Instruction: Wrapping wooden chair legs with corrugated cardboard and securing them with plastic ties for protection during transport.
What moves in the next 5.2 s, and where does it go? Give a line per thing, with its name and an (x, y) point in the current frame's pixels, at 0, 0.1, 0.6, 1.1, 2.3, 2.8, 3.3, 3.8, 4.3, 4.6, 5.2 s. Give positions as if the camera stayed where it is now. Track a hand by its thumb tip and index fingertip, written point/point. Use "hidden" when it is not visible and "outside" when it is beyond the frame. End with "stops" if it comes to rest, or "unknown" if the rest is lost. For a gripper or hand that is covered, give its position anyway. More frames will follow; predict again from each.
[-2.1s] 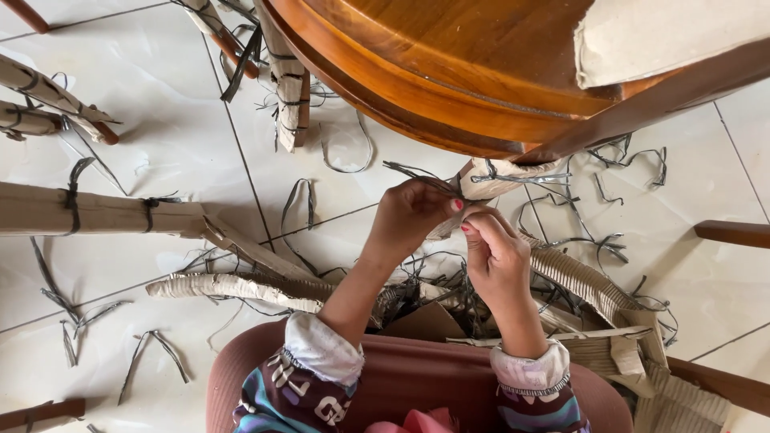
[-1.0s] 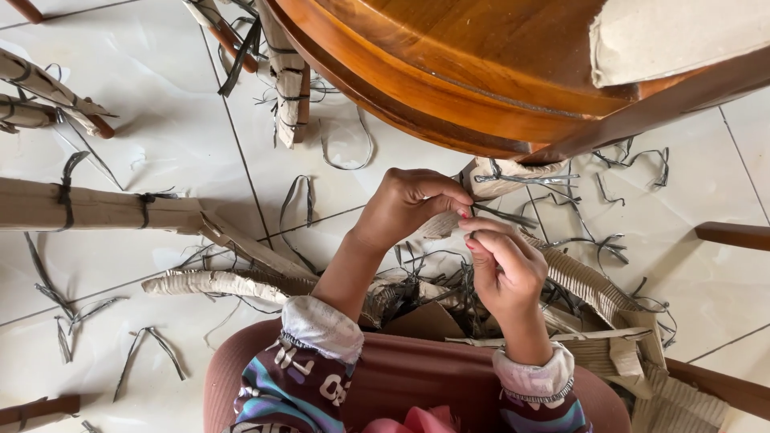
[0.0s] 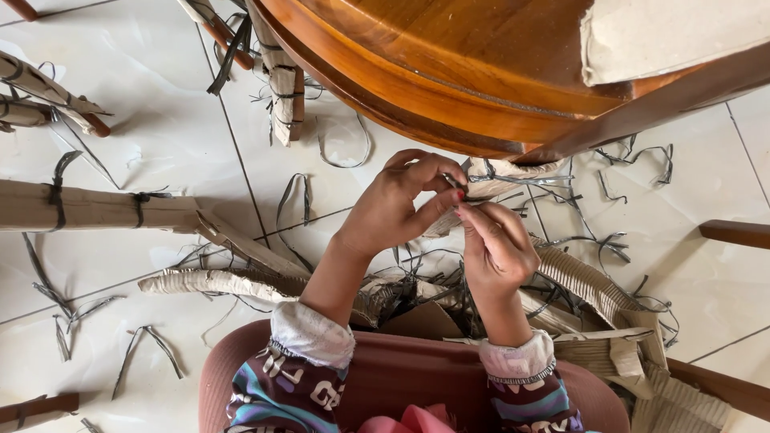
dark grey plastic tie: (462, 190) (461, 191) (464, 197) (465, 197) (466, 204) (474, 204) (498, 200) stops
dark grey plastic tie: hidden hidden hidden hidden hidden hidden hidden hidden (414, 279) (419, 272) (427, 262)
left hand: (463, 199)/(466, 176) (455, 209)/(465, 169) (455, 210)/(450, 178) (456, 215)/(442, 170) (444, 187)/(425, 167) (442, 223)/(439, 169) (462, 224)/(452, 182) (445, 225)/(451, 191) (392, 257)/(393, 275) (405, 262)/(404, 280) (405, 249)/(419, 242)
right hand: (466, 207)/(460, 210) (467, 207)/(462, 209) (472, 202)/(468, 206) (469, 208)/(466, 211) (492, 221)/(499, 225) (512, 223)/(514, 218) (482, 283)/(476, 268) (471, 275)/(469, 259) (413, 275)/(411, 275) (413, 274)/(410, 272) (434, 264)/(424, 256)

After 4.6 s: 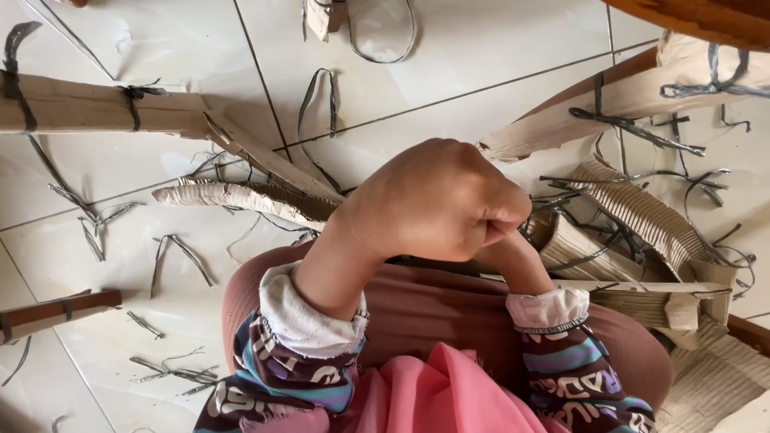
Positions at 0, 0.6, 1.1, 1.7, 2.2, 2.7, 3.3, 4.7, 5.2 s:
dark grey plastic tie: (476, 211) (480, 194) (497, 192) (483, 179) (489, 185) (509, 193) hidden (495, 96) (529, 156)
left hand: (469, 206)/(468, 233) (458, 178)/(475, 170) (482, 202)/(475, 198) (488, 207)/(451, 194) (473, 195)/(469, 190) (491, 197)/(489, 196) (534, 115)/(522, 90) (494, 116)/(499, 109) (522, 166)/(525, 166)
right hand: (457, 203)/(454, 200) (486, 196)/(474, 185) (501, 187)/(491, 174) (492, 185)/(481, 183) (488, 215)/(482, 193) (528, 202)/(518, 199) (608, 126)/(597, 132) (600, 145)/(592, 140) (555, 149)/(556, 161)

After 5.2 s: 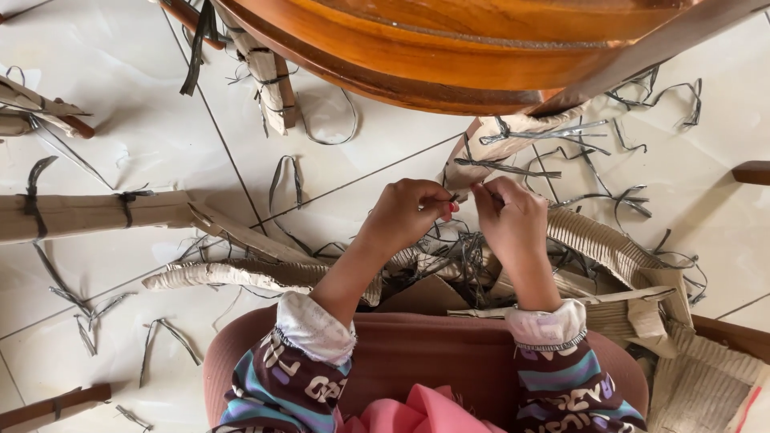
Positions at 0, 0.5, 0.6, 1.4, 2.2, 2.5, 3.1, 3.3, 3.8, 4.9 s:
dark grey plastic tie: (455, 196) (447, 196) (449, 195) (450, 216) (467, 196) (458, 197) (468, 196) (453, 199) (444, 192) (452, 182)
left hand: (447, 204)/(451, 204) (444, 214)/(440, 211) (450, 214)/(444, 210) (461, 199)/(473, 201) (451, 195)/(453, 197) (452, 207)/(451, 203) (455, 198)/(448, 198) (447, 185)/(436, 190) (429, 161)/(431, 189) (415, 142)/(428, 163)
right hand: (477, 187)/(481, 197) (471, 198)/(465, 203) (468, 206)/(466, 207) (459, 219)/(457, 216) (473, 206)/(473, 203) (458, 211)/(459, 195) (465, 203)/(461, 188) (454, 206)/(450, 193) (469, 214)/(450, 215) (478, 201)/(474, 209)

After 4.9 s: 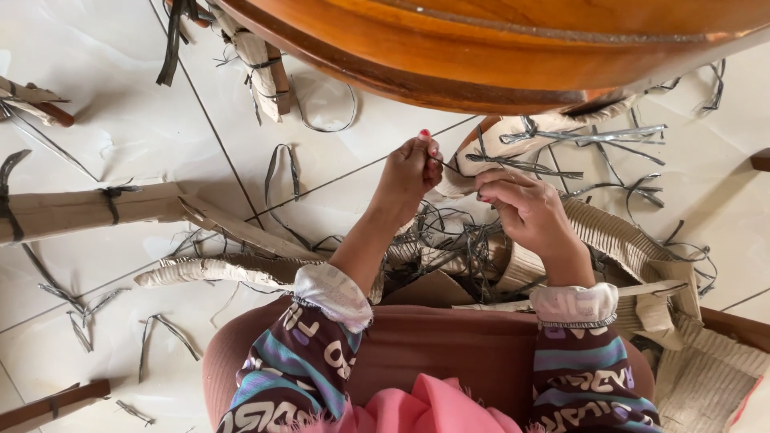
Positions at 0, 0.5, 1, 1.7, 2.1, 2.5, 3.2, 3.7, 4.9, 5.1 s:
left hand: (419, 129)/(432, 151) (460, 176)/(455, 172) (447, 171)/(452, 175) (464, 178)/(467, 177) (459, 183)/(468, 179) (460, 178)/(458, 180) (450, 185)/(457, 143) (450, 180)/(449, 153) (443, 180)/(426, 156) (440, 175)/(424, 154)
right hand: (485, 192)/(481, 201) (480, 190)/(480, 201) (478, 190)/(478, 200) (462, 204)/(458, 211) (450, 192)/(449, 188) (462, 183)/(459, 191) (464, 176)/(457, 178) (463, 177)/(459, 182) (476, 190)/(489, 203) (480, 188)/(500, 205)

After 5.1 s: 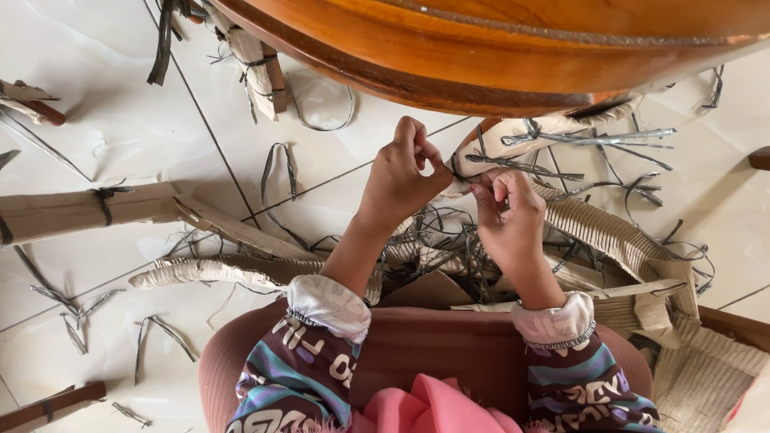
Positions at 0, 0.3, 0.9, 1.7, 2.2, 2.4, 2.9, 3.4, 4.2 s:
dark grey plastic tie: hidden hidden hidden (442, 209) (459, 197) (453, 202) (453, 217) (465, 188) (487, 196)
left hand: (439, 173)/(424, 151) (438, 168)/(425, 149) (423, 194)/(425, 182) (422, 204)/(435, 199) (436, 211)/(437, 213) (424, 207)/(420, 215) (438, 214)/(441, 221) (394, 192)/(402, 214) (445, 157)/(462, 136)
right hand: (480, 185)/(500, 203) (481, 185)/(500, 206) (444, 242)/(437, 210) (462, 217)/(454, 208) (485, 195)/(484, 202) (491, 209)/(488, 217) (455, 233)/(447, 201) (538, 192)/(531, 187) (511, 160)/(504, 156)

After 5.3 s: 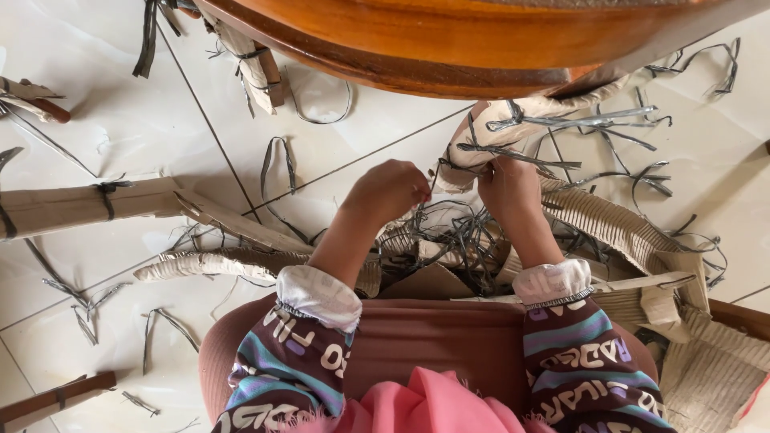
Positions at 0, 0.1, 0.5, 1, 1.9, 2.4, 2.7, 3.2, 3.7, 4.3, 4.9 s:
dark grey plastic tie: (433, 183) (441, 179) (463, 182) (469, 190) (458, 201) (468, 205) (474, 196) (471, 194) (480, 204) (469, 214) (468, 213)
left hand: (423, 194)/(429, 196) (429, 200)/(437, 204) (444, 207)/(448, 212) (462, 215)/(464, 223) (466, 214)/(472, 203) (472, 203)/(475, 203) (467, 198)/(479, 177) (471, 205)/(478, 180) (477, 209)/(477, 210) (463, 218)/(461, 223) (463, 214)/(460, 222)
right hand: (490, 171)/(492, 172) (487, 174)/(491, 178) (477, 185)/(487, 189) (479, 180)/(484, 181) (476, 222)/(474, 219) (478, 220)/(466, 213) (480, 201)/(470, 187) (479, 199)/(471, 191) (484, 203)/(478, 193) (477, 212)/(471, 206) (458, 198)/(455, 195)

